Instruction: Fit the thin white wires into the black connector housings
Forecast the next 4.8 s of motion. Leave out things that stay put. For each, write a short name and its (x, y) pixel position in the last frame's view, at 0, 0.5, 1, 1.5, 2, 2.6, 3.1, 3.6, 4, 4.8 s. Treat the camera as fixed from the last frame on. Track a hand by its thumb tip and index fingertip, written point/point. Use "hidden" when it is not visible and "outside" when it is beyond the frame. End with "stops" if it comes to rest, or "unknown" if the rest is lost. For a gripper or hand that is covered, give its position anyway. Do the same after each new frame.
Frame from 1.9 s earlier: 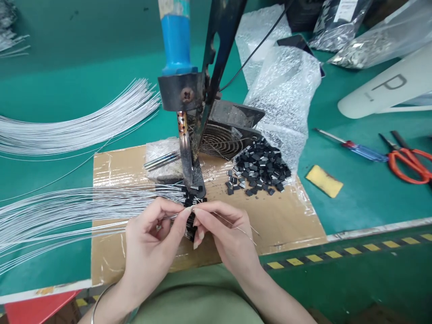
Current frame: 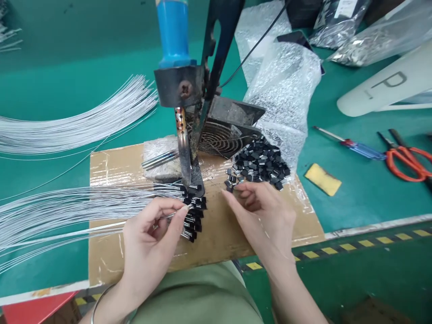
thin silver solder wire: (269, 238) (266, 239) (238, 223) (235, 226) (237, 225) (239, 232) (239, 224) stops
small black connector housing: (229, 189) (233, 188) (198, 207) (194, 206) (189, 200) (184, 190) (182, 185) stops
left hand: (183, 209)/(184, 211) (181, 212)/(183, 215) (186, 214)/(189, 218) (187, 215)/(191, 221) (188, 205)/(188, 211) (184, 197)/(184, 202) (181, 192)/(180, 198) stops
right hand: (227, 191)/(234, 191) (237, 189)/(234, 195) (200, 205)/(198, 208) (196, 206)/(196, 211) (223, 205)/(211, 181) (205, 207)/(212, 218) (204, 203)/(213, 214) stops

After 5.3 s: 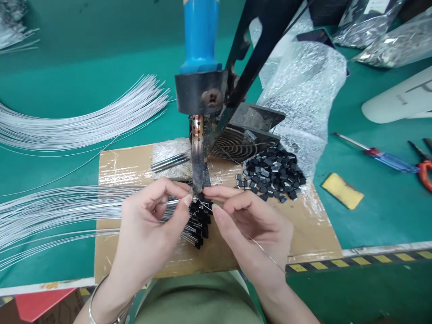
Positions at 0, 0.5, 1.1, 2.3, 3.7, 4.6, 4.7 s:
thin silver solder wire: (251, 239) (249, 238) (246, 240) (239, 239) (240, 240) (310, 226) (311, 226)
left hand: (191, 197)/(192, 205) (191, 199)/(193, 207) (192, 198)/(192, 207) (191, 201)/(193, 208) (185, 207)/(191, 207) (145, 132)/(145, 136) (144, 131)/(148, 136)
right hand: (212, 208)/(221, 221) (212, 208)/(219, 221) (212, 211)/(217, 222) (208, 212)/(210, 218) (211, 213)/(212, 220) (288, 190)/(274, 195) (285, 190)/(272, 196)

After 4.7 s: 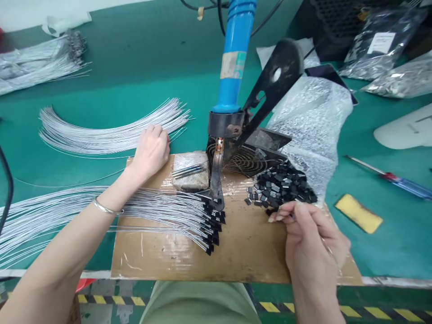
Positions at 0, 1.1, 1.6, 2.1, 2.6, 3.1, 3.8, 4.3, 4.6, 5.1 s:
thin silver solder wire: (323, 241) (262, 265) (264, 260) (256, 258) (266, 248) (258, 246) (258, 245) (257, 241) (257, 238) (260, 238)
thin white wire: (103, 177) (117, 202) (116, 216) (114, 215) (128, 224) (130, 220) stops
left hand: (167, 142)/(170, 146) (180, 232)/(172, 247) (195, 238)/(186, 258) (207, 241)/(212, 251) (208, 226)/(203, 236) (210, 225)/(209, 236) (212, 225)/(210, 238) (211, 226)/(208, 241) (211, 228)/(209, 241) (208, 225)/(209, 235)
right hand: (296, 204)/(284, 209) (221, 249)/(220, 255) (215, 245)/(221, 258) (220, 243)/(219, 254) (238, 221)/(219, 225) (219, 229)/(216, 230) (223, 228)/(216, 225) (220, 229)/(217, 229) (222, 229)/(220, 234) (225, 226)/(219, 229)

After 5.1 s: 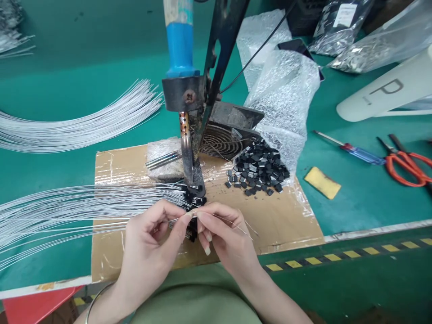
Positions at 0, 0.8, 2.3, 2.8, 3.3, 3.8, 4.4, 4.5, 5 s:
thin silver solder wire: (235, 221) (238, 218) (233, 219) (233, 219) (234, 221) (232, 225) (264, 221) (268, 220) (263, 231)
left hand: (186, 216)/(188, 225) (186, 214)/(186, 221) (186, 215)/(187, 223) (186, 214)/(187, 221) (185, 213)/(186, 220) (186, 211)/(186, 219) (186, 211)/(187, 220) (185, 210)/(187, 216) (184, 211)/(185, 216)
right hand: (201, 214)/(196, 218) (201, 212)/(197, 215) (198, 215)/(198, 220) (200, 214)/(197, 218) (202, 213)/(199, 214) (200, 214)/(196, 214) (246, 192)/(221, 196) (238, 188)/(229, 186) (233, 185)/(229, 185)

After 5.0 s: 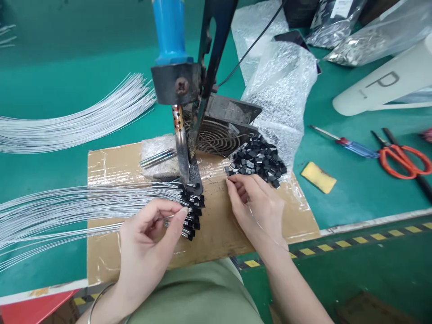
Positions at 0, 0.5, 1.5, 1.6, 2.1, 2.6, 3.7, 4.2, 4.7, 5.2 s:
thin silver solder wire: (261, 228) (260, 215) (234, 220) (234, 220) (236, 221) (230, 216) (232, 222) stops
small black connector housing: (227, 180) (218, 194) (192, 203) (192, 203) (192, 201) (187, 196) (182, 186) stops
left hand: (181, 211)/(182, 216) (181, 209)/(183, 214) (186, 209)/(185, 215) (186, 208)/(186, 214) (187, 206)/(188, 212) (186, 199)/(184, 205) (178, 190)/(179, 195) stops
right hand: (231, 182)/(227, 183) (218, 195)/(219, 193) (195, 203)/(192, 204) (195, 204)/(192, 204) (206, 199)/(192, 198) (226, 203)/(226, 222) (202, 201)/(209, 211) stops

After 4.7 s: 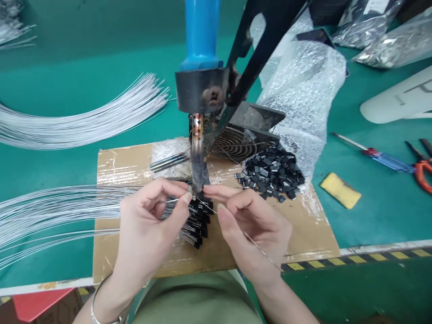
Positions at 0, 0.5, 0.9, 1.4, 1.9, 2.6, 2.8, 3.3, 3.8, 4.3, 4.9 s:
thin silver solder wire: (248, 236) (248, 236) (248, 236) (246, 236) (245, 235) (244, 235) (244, 235) (241, 236) (239, 238) (235, 243) (235, 244)
right hand: (214, 208)/(222, 222) (214, 207)/(223, 223) (215, 206)/(221, 222) (213, 207)/(220, 221) (212, 207)/(220, 221) (212, 208)/(219, 221) (212, 207)/(219, 220) (210, 208)/(215, 218) (210, 209)/(212, 218) (207, 212)/(210, 219) (207, 212)/(209, 217)

